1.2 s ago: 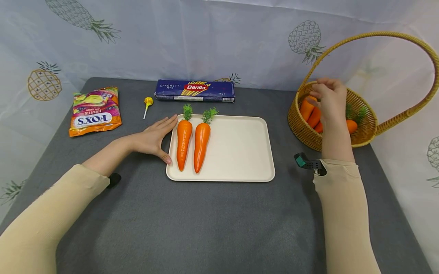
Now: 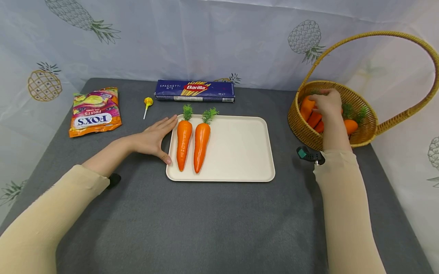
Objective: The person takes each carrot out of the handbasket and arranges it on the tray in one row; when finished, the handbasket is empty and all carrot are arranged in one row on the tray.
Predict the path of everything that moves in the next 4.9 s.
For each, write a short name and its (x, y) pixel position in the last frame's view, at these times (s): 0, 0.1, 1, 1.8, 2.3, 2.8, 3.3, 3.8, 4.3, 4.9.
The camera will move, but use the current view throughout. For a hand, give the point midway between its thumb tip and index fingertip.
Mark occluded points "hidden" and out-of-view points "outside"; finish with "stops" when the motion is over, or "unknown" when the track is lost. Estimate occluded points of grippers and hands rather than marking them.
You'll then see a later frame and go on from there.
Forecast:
light orange toy carrot: (307, 109) (307, 109) (305, 106) (305, 106) (308, 104) (315, 99) (310, 95) (298, 100) (288, 102) (269, 108)
right hand: (316, 90) (316, 91) (313, 98) (312, 100) (314, 99) (322, 89) (318, 86) (305, 89) (295, 89) (274, 96)

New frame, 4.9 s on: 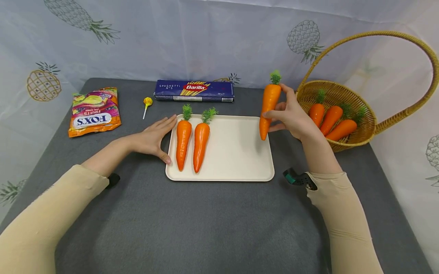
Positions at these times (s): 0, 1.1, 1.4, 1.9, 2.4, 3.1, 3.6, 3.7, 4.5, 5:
light orange toy carrot: (268, 108) (240, 124) (236, 128) (229, 134) (223, 138) (218, 142) (217, 142) (217, 142) (215, 143) (213, 143)
right hand: (273, 96) (243, 114) (238, 118) (230, 124) (224, 129) (218, 133) (217, 132) (217, 132) (214, 133) (211, 135)

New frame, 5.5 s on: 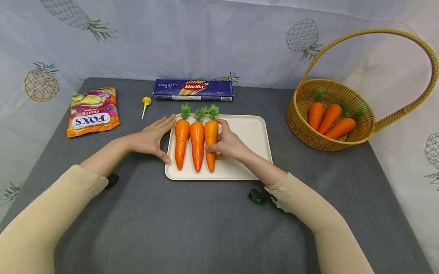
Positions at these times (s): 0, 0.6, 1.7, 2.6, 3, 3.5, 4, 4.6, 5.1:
right hand: (210, 134) (210, 133) (214, 130) (226, 117) (235, 109) (248, 99) (263, 92) (290, 82) (305, 82)

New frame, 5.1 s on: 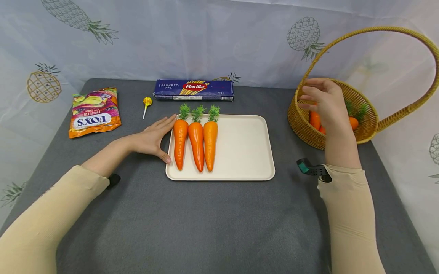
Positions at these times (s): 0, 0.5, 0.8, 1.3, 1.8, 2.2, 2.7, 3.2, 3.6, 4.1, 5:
dark orange toy carrot: (315, 118) (315, 118) (315, 118) (315, 118) (315, 116) (313, 115) (311, 113) (310, 113) (311, 112) (317, 106) (328, 94)
right hand: (306, 81) (316, 84) (322, 88) (325, 92) (324, 99) (319, 103) (317, 106) (317, 106) (317, 106) (324, 98) (337, 82)

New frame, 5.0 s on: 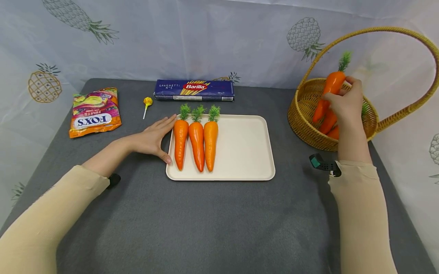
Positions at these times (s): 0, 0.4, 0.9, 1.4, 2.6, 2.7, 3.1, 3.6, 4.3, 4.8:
dark orange toy carrot: (329, 94) (319, 92) (301, 97) (284, 105) (253, 124) (251, 125) (245, 130) (236, 135) (227, 141) (225, 141)
right hand: (338, 83) (329, 80) (307, 85) (290, 92) (256, 112) (254, 114) (247, 119) (236, 125) (227, 131) (225, 131)

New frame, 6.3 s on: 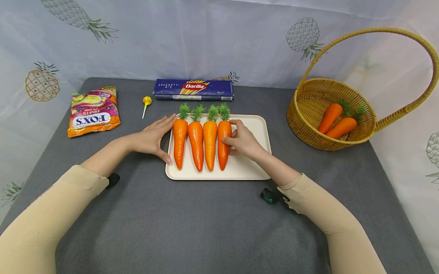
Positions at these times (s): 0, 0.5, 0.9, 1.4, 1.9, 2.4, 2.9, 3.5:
right hand: (225, 129) (226, 129) (228, 127) (235, 119) (248, 107) (267, 91) (282, 86) (295, 81)

